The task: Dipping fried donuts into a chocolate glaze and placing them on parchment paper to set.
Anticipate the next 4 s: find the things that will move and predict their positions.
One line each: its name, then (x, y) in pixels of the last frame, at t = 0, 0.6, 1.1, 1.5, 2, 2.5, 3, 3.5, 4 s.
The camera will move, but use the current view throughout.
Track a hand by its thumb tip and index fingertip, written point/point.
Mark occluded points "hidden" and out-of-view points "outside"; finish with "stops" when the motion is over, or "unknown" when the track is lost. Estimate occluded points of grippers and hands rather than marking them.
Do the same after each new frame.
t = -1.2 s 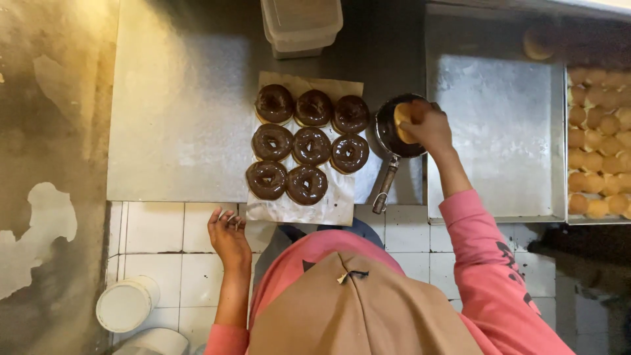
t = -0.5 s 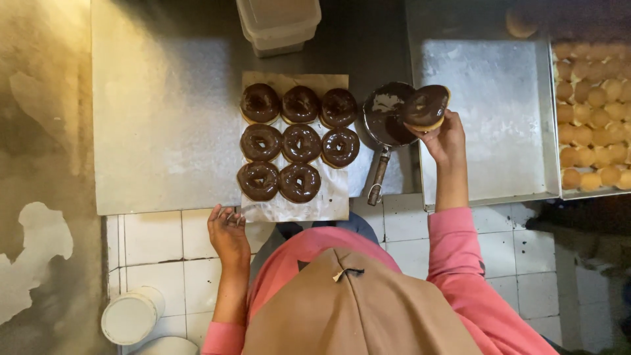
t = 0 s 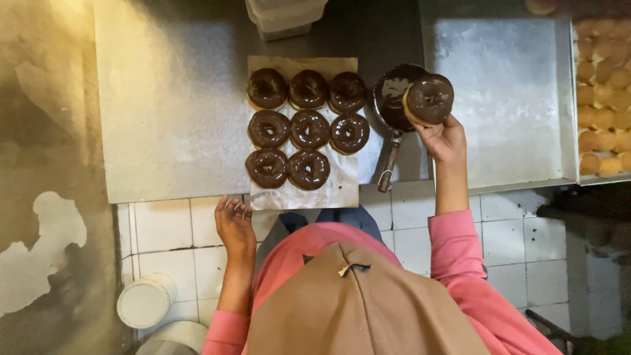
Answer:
round fried donut: (429, 100) (362, 173) (361, 164) stops
translucent lidded plastic container: (286, 14) (286, 14) (286, 14) (286, 14) (286, 14) (286, 14) (285, 8) (283, 21) (277, 25)
parchment paper sheet: (303, 133) (303, 133) (303, 133) (320, 137) (322, 134) (319, 134) (303, 118) stops
left hand: (229, 206)/(224, 197) (221, 169)/(217, 160) (289, 84)/(290, 71) (304, 74)/(301, 61) (294, 72)/(297, 58) (294, 71)/(295, 57) (268, 46)/(259, 26) (255, 27)/(237, 13) (236, 24)/(233, 24)
right hand: (443, 107)/(433, 97) (371, 187)/(366, 177) (367, 197)/(368, 191) (361, 203)/(366, 192) (365, 197)/(365, 182) (367, 195)/(365, 185) (380, 205)/(373, 199) (352, 77)/(354, 71) (305, 48)/(299, 45)

